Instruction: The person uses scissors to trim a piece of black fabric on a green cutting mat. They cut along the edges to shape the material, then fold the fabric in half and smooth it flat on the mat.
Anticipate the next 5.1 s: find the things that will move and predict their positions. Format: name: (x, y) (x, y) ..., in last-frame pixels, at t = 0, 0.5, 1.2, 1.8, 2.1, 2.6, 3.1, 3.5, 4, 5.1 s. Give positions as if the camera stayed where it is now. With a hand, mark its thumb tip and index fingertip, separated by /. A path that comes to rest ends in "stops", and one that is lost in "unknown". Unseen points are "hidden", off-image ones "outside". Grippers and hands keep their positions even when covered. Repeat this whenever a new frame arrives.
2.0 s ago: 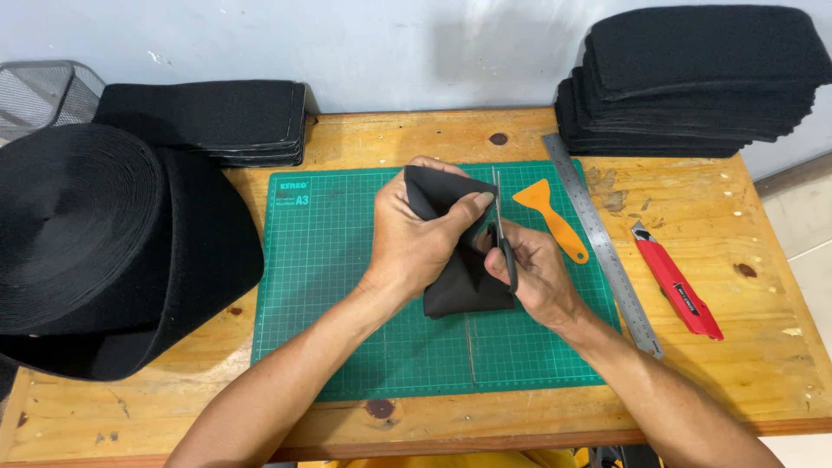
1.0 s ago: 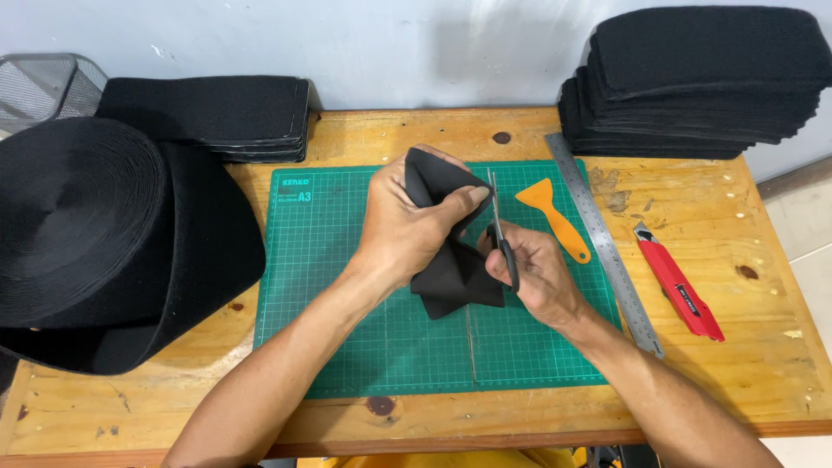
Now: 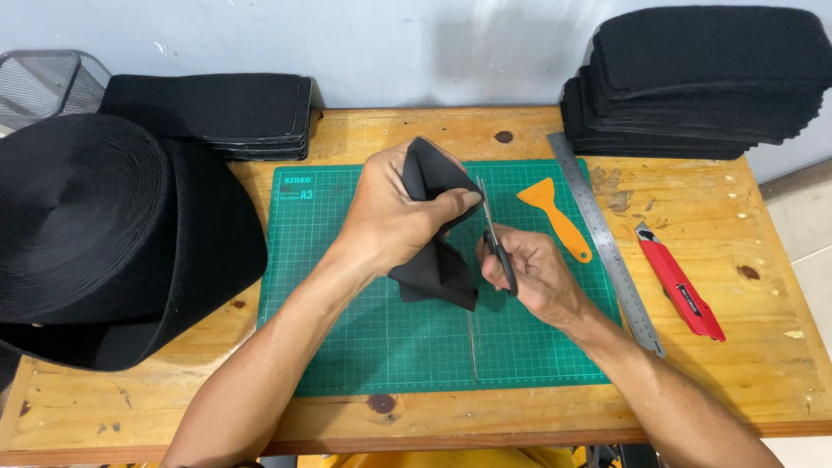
black rectangular fabric piece: (438, 234) (430, 235) (426, 237) (421, 236) (418, 238) (417, 239) (415, 239) (427, 231) (449, 241) (390, 234)
black-handled scissors: (491, 234) (489, 235) (487, 237) (484, 238) (484, 239) (482, 237) (481, 236) (524, 209) (513, 219) (593, 173)
left hand: (468, 194)/(466, 173) (466, 197)/(466, 177) (466, 201)/(466, 181) (465, 204)/(463, 185) (462, 208)/(463, 190) (461, 207)/(461, 193) (459, 208)/(457, 191) (460, 183)/(458, 169) (475, 175)/(461, 164) (421, 171)/(418, 158)
right hand: (471, 261)/(485, 281) (470, 265)/(483, 286) (470, 266)/(481, 286) (467, 269)/(475, 285) (470, 272)/(479, 284) (469, 270)/(481, 287) (470, 268)/(488, 287) (515, 224)/(512, 255) (501, 233)/(495, 256) (580, 188)/(541, 185)

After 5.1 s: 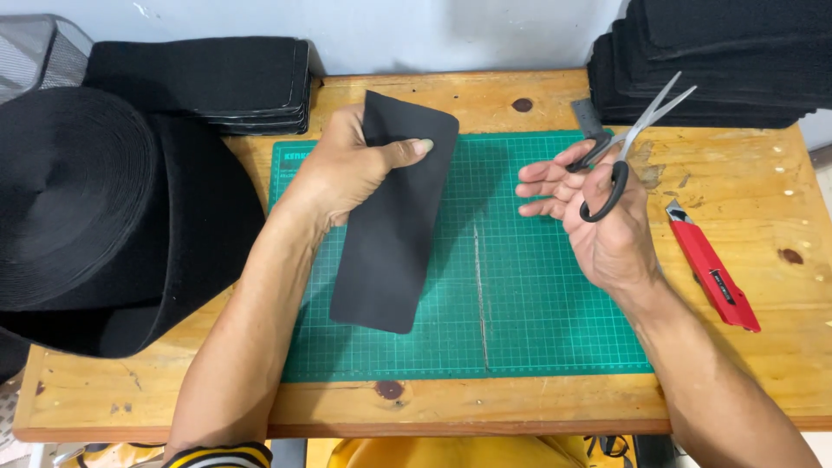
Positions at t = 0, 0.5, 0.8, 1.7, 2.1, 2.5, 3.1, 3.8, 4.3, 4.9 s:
black rectangular fabric piece: (394, 216) (430, 260) (431, 262) (429, 273) (434, 264) (464, 201) (462, 168) (396, 146) (384, 144) (376, 137)
black-handled scissors: (624, 147) (565, 170) (597, 146) (553, 178) (537, 183) (581, 159) (575, 161) (554, 179) (520, 206) (518, 204)
left hand: (428, 145)/(424, 131) (490, 206)/(484, 194) (491, 211)/(484, 200) (495, 233)/(492, 209) (473, 222)/(472, 217) (498, 200)/(468, 164) (506, 186)/(494, 154) (480, 148)/(447, 121) (469, 147)/(437, 122) (477, 155)/(440, 134)
right hand: (607, 165)/(562, 161) (527, 198)/(557, 162) (556, 170)/(586, 151) (521, 206)/(544, 177) (514, 212)/(541, 180) (544, 178)/(575, 164) (534, 188)/(566, 163) (529, 197)/(533, 207) (498, 229)/(511, 245) (501, 228)/(507, 246)

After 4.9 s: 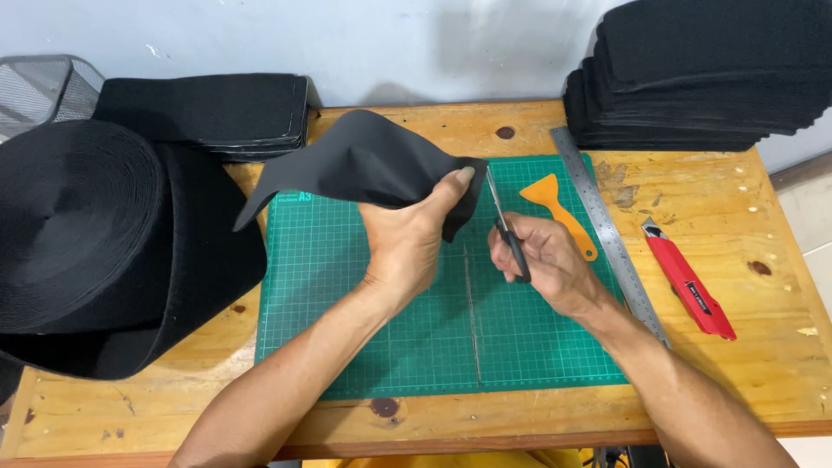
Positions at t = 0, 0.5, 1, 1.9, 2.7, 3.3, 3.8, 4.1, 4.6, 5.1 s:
black rectangular fabric piece: (370, 164) (374, 165) (377, 160) (376, 172) (386, 184) (385, 183) (388, 178) (393, 175) (396, 164) (397, 153)
left hand: (464, 180)/(430, 161) (472, 185)/(447, 171) (471, 180)/(453, 171) (479, 188)/(455, 178) (482, 195)/(469, 192) (481, 191)/(472, 199) (486, 190)/(480, 200) (492, 190)/(479, 202) (497, 191)/(475, 200) (492, 196)/(467, 204)

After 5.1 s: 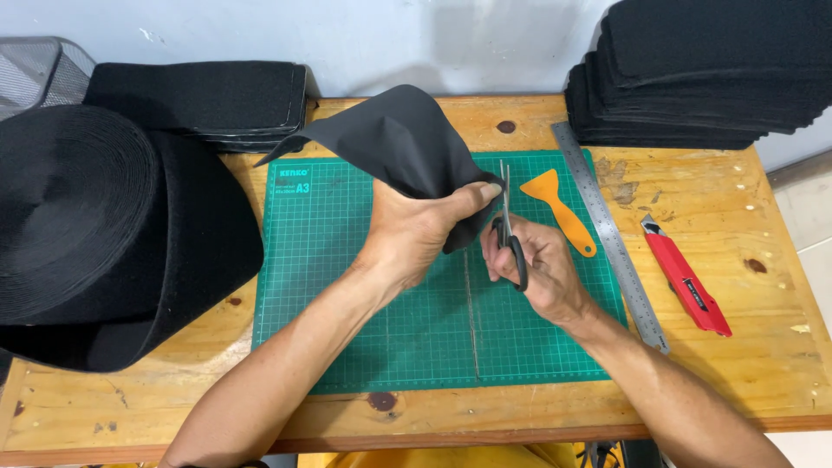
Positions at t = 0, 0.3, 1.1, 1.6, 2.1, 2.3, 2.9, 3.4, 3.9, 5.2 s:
black rectangular fabric piece: (400, 143) (396, 138) (394, 131) (392, 129) (395, 129) (397, 129) (400, 130) (401, 131) (402, 132) (432, 183)
black-handled scissors: (507, 226) (503, 224) (501, 226) (499, 229) (499, 230) (496, 232) (496, 234) (494, 234) (494, 234) (547, 187)
left hand: (495, 189)/(470, 196) (484, 186)/(465, 192) (477, 185)/(457, 191) (477, 189)/(453, 187) (475, 191)/(452, 184) (475, 197)/(452, 186) (469, 196)/(450, 180) (471, 196)/(451, 183) (470, 199)/(453, 182) (522, 202)/(492, 183)
right hand: (491, 254)/(490, 270) (490, 249)/(492, 269) (489, 250)/(492, 273) (484, 257)/(493, 279) (485, 260)/(494, 280) (484, 262)/(492, 280) (485, 265)/(494, 282) (481, 261)/(489, 277) (481, 261)/(491, 278) (512, 212)/(540, 191)

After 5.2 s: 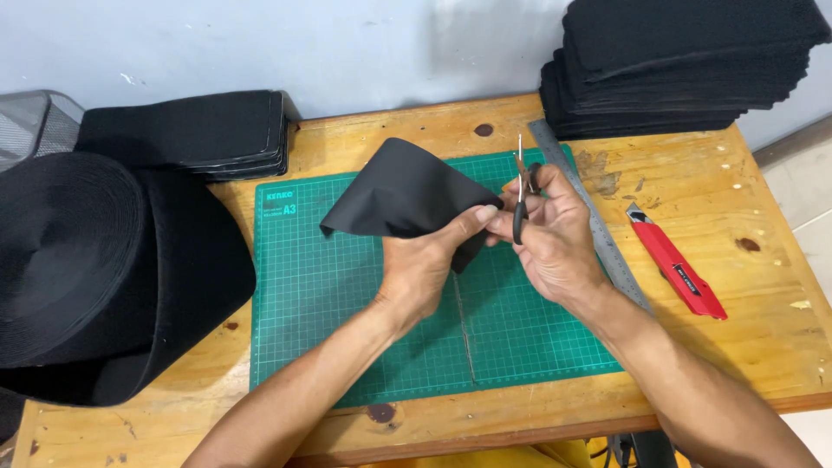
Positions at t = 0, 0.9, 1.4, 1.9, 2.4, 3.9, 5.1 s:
black rectangular fabric piece: (410, 195) (369, 193) (370, 191) (368, 188) (369, 184) (461, 176) (411, 123)
black-handled scissors: (523, 189) (472, 230) (473, 226) (475, 225) (474, 222) (586, 141) (644, 121)
left hand: (497, 206)/(469, 189) (454, 185)/(419, 163) (460, 194)/(434, 179) (460, 193)/(440, 182) (461, 192)/(441, 179) (444, 173)/(424, 158) (361, 131)/(332, 131)
right hand: (490, 216)/(516, 192) (448, 247)/(454, 259) (447, 244)/(460, 263) (450, 242)/(461, 267) (452, 239)/(463, 267) (546, 166)/(583, 149) (599, 122)/(613, 125)

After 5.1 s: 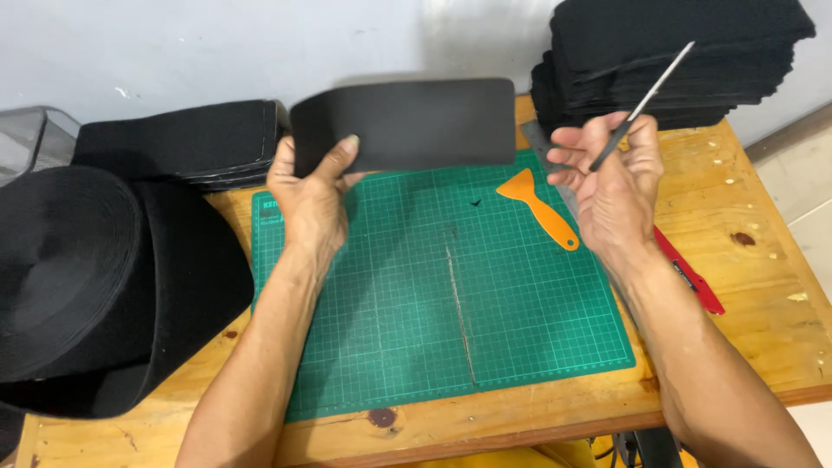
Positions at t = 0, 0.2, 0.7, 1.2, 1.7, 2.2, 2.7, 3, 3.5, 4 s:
black rectangular fabric piece: (403, 126) (373, 105) (368, 104) (370, 110) (380, 114) (444, 149) (355, 102) (370, 112) (397, 124) (460, 132)
black-handled scissors: (633, 117) (644, 119) (640, 115) (633, 116) (594, 130) (595, 124) (495, 223) (491, 238) (498, 236) (498, 236)
left hand: (354, 135)/(325, 135) (327, 125)/(299, 129) (321, 123)/(290, 121) (324, 124)/(292, 120) (336, 128)/(303, 122) (388, 152)/(360, 143) (304, 114)/(278, 123) (317, 122)/(292, 131) (342, 135)/(317, 134) (356, 143)/(336, 151)
right hand: (589, 119)/(603, 122) (617, 117)/(593, 127) (622, 113)/(580, 145) (614, 112)/(573, 147) (557, 142)/(552, 147) (554, 150)/(581, 129) (495, 251)/(509, 216) (503, 269)/(520, 244) (512, 188)/(510, 189) (563, 147)/(570, 160)

